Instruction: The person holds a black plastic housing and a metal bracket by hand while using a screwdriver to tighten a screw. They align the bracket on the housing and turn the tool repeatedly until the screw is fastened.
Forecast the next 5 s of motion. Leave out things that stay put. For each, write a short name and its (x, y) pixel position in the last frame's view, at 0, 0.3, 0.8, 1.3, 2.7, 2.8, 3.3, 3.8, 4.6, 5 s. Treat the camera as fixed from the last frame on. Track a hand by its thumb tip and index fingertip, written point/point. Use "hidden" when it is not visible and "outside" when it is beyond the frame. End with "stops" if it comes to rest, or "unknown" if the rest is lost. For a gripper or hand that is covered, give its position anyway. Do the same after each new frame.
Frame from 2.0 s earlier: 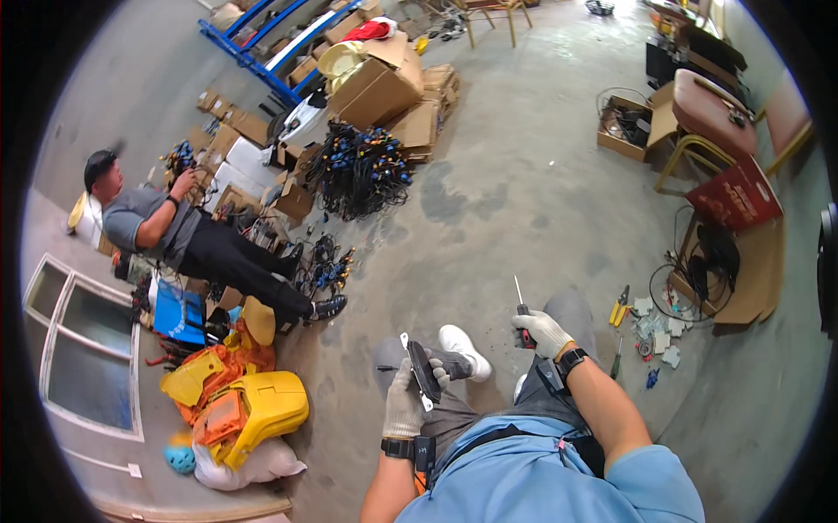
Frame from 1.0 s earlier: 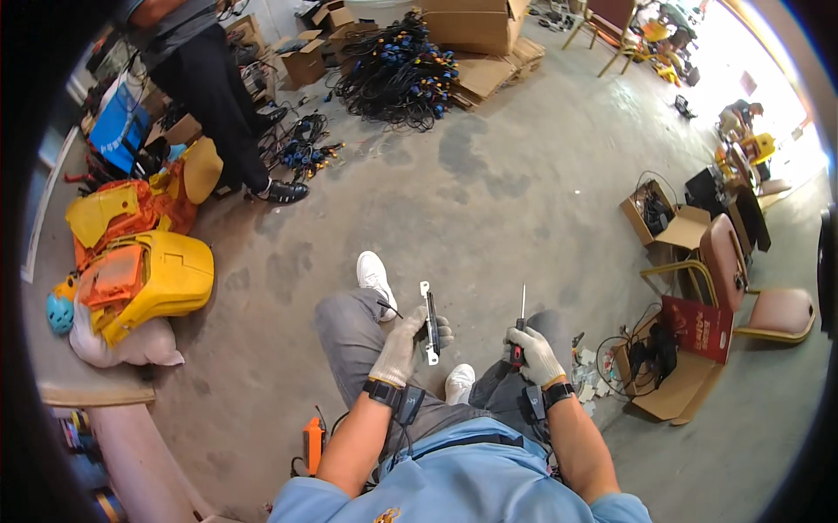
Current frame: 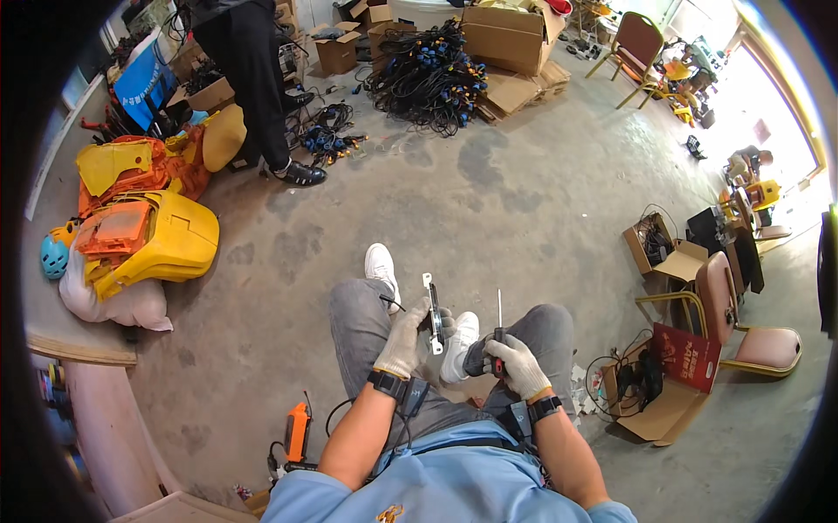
black plastic housing with metal bracket: (433, 314) (435, 313) (448, 316) (432, 323) (422, 326) (421, 326) (425, 320) (423, 315) (422, 319) (419, 320)
screwdriver with black and red handle: (499, 336) (500, 336) (503, 333) (498, 316) (485, 351) (484, 352) (487, 350) (483, 341) (484, 336) (479, 343)
left hand: (423, 299)/(439, 304) (425, 298)/(441, 304) (437, 298)/(453, 309) (420, 303)/(440, 315) (411, 299)/(429, 312) (409, 299)/(427, 311) (414, 291)/(428, 308) (413, 296)/(428, 308) (416, 301)/(427, 312) (412, 304)/(428, 321)
right hand: (491, 343)/(486, 346) (491, 342)/(487, 347) (500, 344)/(495, 345) (502, 335)/(507, 319) (512, 351)/(503, 345) (511, 349)/(502, 345) (518, 339)/(507, 349) (515, 330)/(503, 342) (509, 332)/(503, 327) (506, 335)/(498, 337)

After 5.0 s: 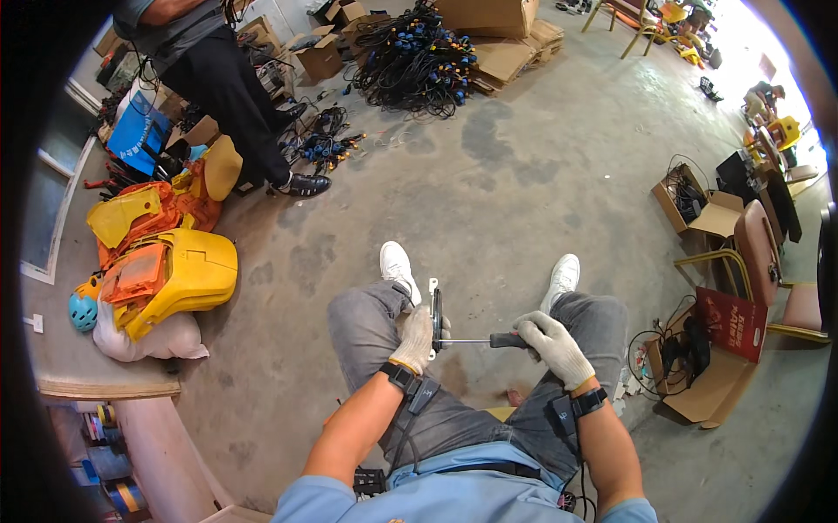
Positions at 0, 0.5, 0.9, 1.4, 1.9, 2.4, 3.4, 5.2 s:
right hand: (523, 328)/(517, 330) (533, 318)/(519, 327) (524, 333)/(519, 324) (524, 330)/(514, 325) (525, 322)/(515, 328) (524, 320)/(517, 322) (535, 337)/(531, 321) (532, 333)/(528, 317)

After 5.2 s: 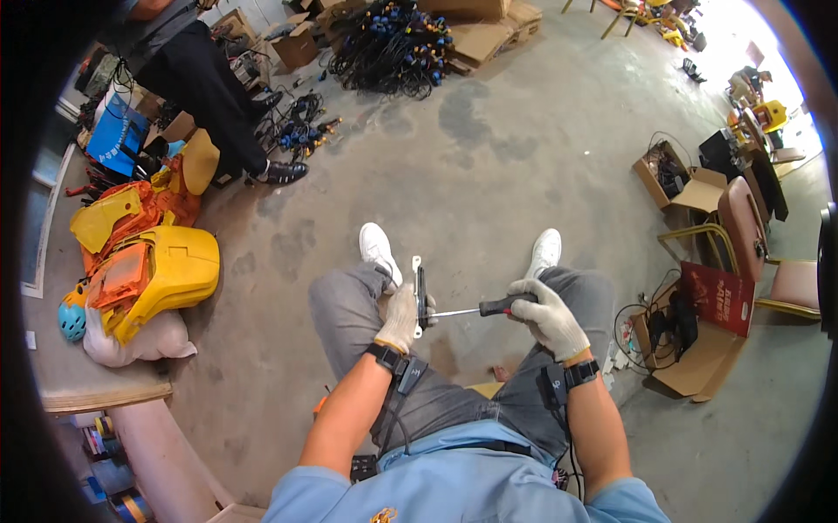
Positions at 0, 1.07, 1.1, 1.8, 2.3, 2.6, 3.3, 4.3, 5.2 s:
black plastic housing with metal bracket: (420, 297) (459, 300) (462, 299) (462, 300) (440, 300) (441, 291) (429, 290) (430, 291) (448, 297)
screwdriver with black and red handle: (486, 309) (488, 312) (490, 311) (478, 310) (488, 304) (516, 295) (506, 271) stops
left hand: (408, 281)/(429, 296) (459, 281)/(466, 294) (460, 281)/(466, 294) (465, 283)/(465, 293) (441, 285)/(446, 295) (433, 274)/(448, 283) (414, 273)/(437, 279) (415, 273)/(439, 281) (431, 277)/(459, 283)
right hand: (516, 310)/(512, 295) (479, 323)/(479, 308) (480, 322)/(481, 307) (474, 323)/(479, 309) (483, 317)/(485, 306) (507, 307)/(512, 296) (499, 286)/(500, 280) (500, 277)/(500, 272) (490, 275)/(488, 274)

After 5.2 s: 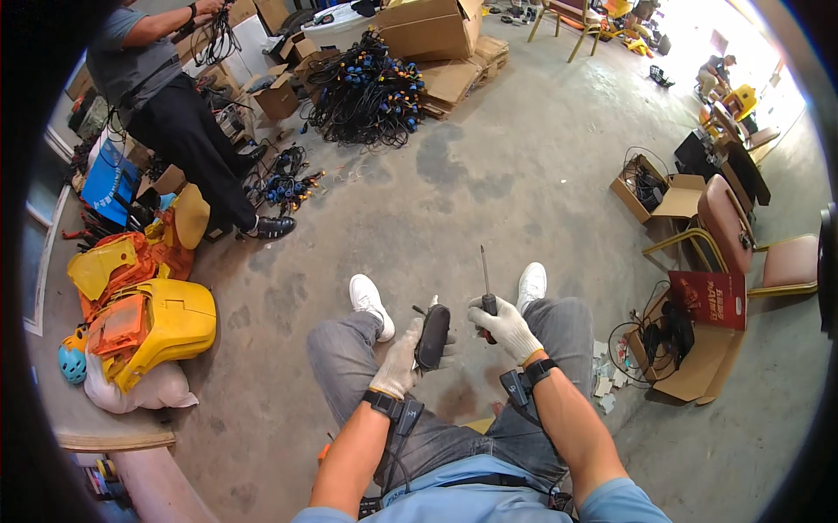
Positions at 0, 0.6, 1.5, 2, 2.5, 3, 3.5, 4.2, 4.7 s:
black plastic housing with metal bracket: (433, 336) (451, 340) (431, 330) (440, 320) (434, 323) (429, 322) (434, 326) (452, 325) (444, 325)
screwdriver with black and red handle: (488, 299) (490, 302) (472, 325) (481, 325) (467, 337) (469, 333) (475, 325) (463, 334) (459, 334)
left hand: (415, 319)/(443, 322) (409, 312)/(451, 324) (418, 320)/(422, 315) (418, 316)/(444, 308) (436, 322)/(444, 309) (397, 301)/(436, 299) (401, 304)/(439, 308) (432, 311)/(459, 321) (432, 315)/(450, 324)
right hand: (472, 311)/(470, 310) (472, 321)/(466, 312) (456, 341)/(453, 334) (464, 336)/(458, 331) (452, 349)/(447, 349) (453, 346)/(448, 344) (458, 338)/(458, 336) (445, 348)/(456, 333) (440, 350)/(452, 334)

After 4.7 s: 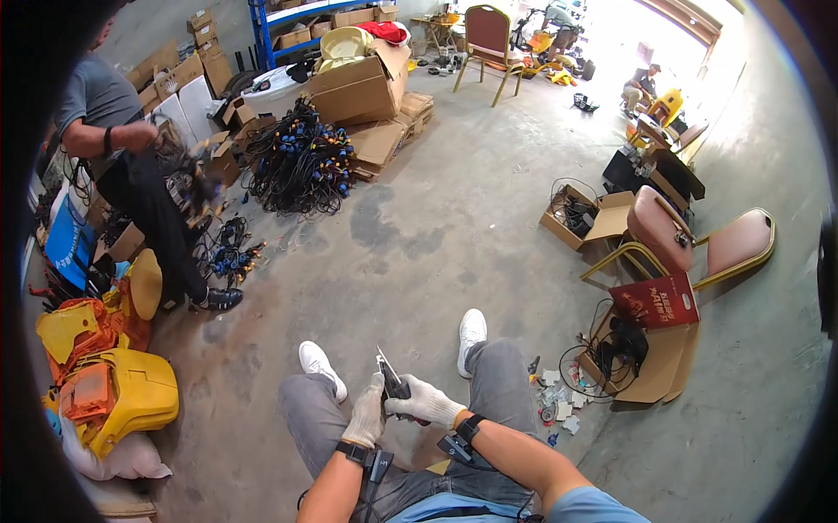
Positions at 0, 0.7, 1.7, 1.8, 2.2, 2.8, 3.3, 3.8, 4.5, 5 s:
black plastic housing with metal bracket: (389, 382) (384, 386) (394, 380) (393, 378) (392, 379) (392, 382) (391, 384) (391, 387) (401, 399) (409, 369)
screwdriver with black and red handle: (403, 388) (401, 390) (411, 384) (410, 383) (408, 385) (412, 382) (413, 382) (426, 373) (429, 364) (451, 353)
left hand: (376, 375)/(395, 380) (368, 376)/(390, 376) (388, 377)/(397, 370) (391, 380)/(397, 372) (394, 383)/(397, 375) (390, 380)/(398, 375) (397, 387)/(398, 377) (398, 389)/(400, 379) (405, 396)/(414, 390) (394, 384)/(389, 363)
right hand: (387, 405)/(398, 390) (387, 405)/(388, 396) (394, 404)/(405, 377) (393, 404)/(404, 377) (392, 401)/(404, 378) (399, 392)/(405, 377) (400, 391)/(403, 377) (410, 374)/(413, 373) (411, 370)/(408, 363) (431, 350)/(433, 346)

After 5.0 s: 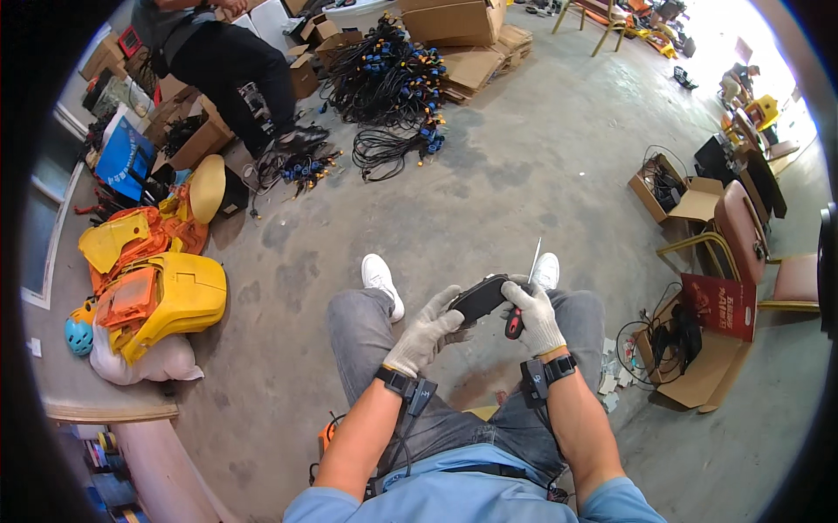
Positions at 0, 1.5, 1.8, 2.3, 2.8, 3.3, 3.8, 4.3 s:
black plastic housing with metal bracket: (478, 301) (444, 309) (441, 312) (437, 313) (442, 314) (439, 317) (419, 328) (413, 336)
screwdriver with black and red handle: (525, 293) (481, 328) (474, 336) (479, 325) (473, 326) (473, 330) (492, 346) (478, 336)
left hand: (460, 313)/(458, 290) (438, 298)/(443, 290) (441, 300)/(443, 284) (440, 299)/(444, 290) (441, 300)/(442, 288) (444, 302)/(440, 287) (431, 318)/(418, 297) (423, 323)/(419, 309)
right hand: (506, 285)/(507, 281) (462, 333)/(461, 329) (457, 339)/(454, 337) (460, 327)/(462, 326) (456, 330)/(452, 327) (456, 331)/(452, 327) (480, 343)/(482, 345) (473, 334)/(478, 330)

